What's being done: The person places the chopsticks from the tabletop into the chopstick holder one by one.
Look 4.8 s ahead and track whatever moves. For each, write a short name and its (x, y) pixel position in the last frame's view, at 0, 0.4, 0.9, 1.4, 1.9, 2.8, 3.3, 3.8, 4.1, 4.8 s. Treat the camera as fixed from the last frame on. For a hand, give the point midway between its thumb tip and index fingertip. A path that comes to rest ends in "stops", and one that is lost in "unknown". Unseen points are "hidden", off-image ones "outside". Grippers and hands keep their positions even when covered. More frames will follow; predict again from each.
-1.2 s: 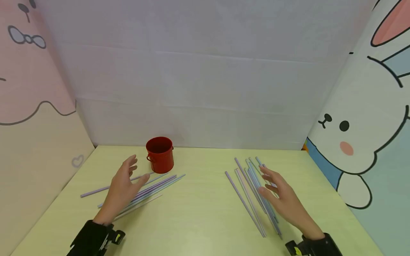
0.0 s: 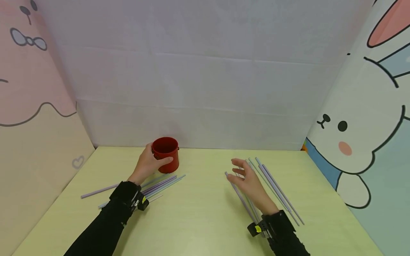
small red bucket holder: (166, 155) (181, 156) (200, 167) (209, 180) (214, 189) (215, 192) stops
purple chopstick: (244, 203) (244, 203) (244, 203) (244, 203) (244, 203) (244, 203) (244, 203) (244, 203) (245, 204) (247, 159)
left hand: (165, 151) (181, 153) (200, 163) (209, 177) (214, 185) (215, 188) stops
right hand: (229, 168) (222, 166) (216, 168) (217, 178) (218, 187) (230, 187) (237, 189) (237, 190) (236, 191) (245, 153)

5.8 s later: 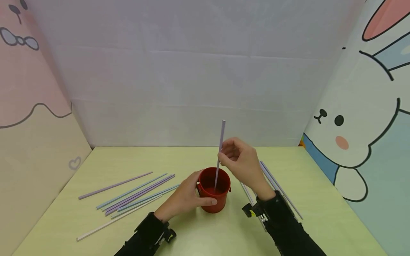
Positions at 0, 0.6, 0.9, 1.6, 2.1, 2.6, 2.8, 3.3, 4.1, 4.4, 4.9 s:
purple chopstick: (219, 155) (214, 164) (212, 165) (212, 165) (208, 166) stops
right hand: (219, 152) (214, 161) (211, 163) (212, 163) (215, 163) (234, 156) (236, 165) (238, 179) (239, 182) stops

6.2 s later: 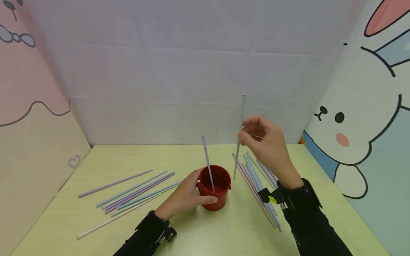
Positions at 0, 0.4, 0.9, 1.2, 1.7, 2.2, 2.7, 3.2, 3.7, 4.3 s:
pale green chopstick: (240, 137) (229, 145) (222, 158) (219, 159) (217, 162) (209, 163) stops
right hand: (241, 131) (231, 138) (223, 152) (220, 155) (217, 158) (219, 157) (237, 154) (243, 169) (244, 178) (244, 179)

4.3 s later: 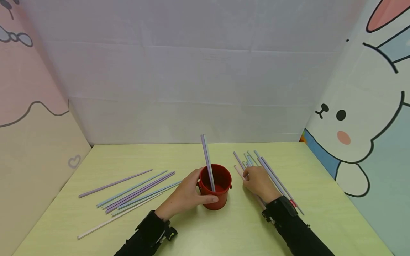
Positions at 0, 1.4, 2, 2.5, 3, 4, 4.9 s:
pink chopstick: (254, 193) (244, 157) (238, 140) (231, 144) (225, 155) (217, 162) (211, 162)
right hand: (244, 178) (240, 145) (239, 129) (232, 134) (226, 145) (217, 155) (234, 152)

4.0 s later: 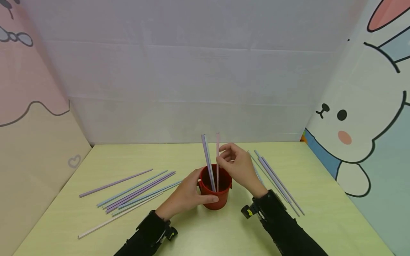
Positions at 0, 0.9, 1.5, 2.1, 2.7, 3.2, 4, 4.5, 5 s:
purple chopstick: (250, 179) (250, 179) (250, 179) (251, 179) (248, 183) (245, 163) (245, 139) (234, 148) (227, 156)
right hand: (217, 155) (235, 152) (242, 169) (245, 171) (243, 177) (244, 163) (242, 146) (231, 152) (226, 159)

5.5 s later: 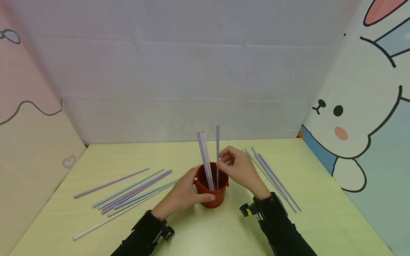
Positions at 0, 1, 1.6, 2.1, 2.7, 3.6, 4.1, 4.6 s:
purple chopstick: (218, 158) (209, 160) stops
pale green chopstick: (257, 190) (257, 190) (257, 190) (255, 189) (249, 180) (243, 152) (248, 141) (247, 141)
right hand: (218, 161) (243, 161) (247, 169) (246, 172) (240, 168) (242, 142) (251, 136) (249, 136)

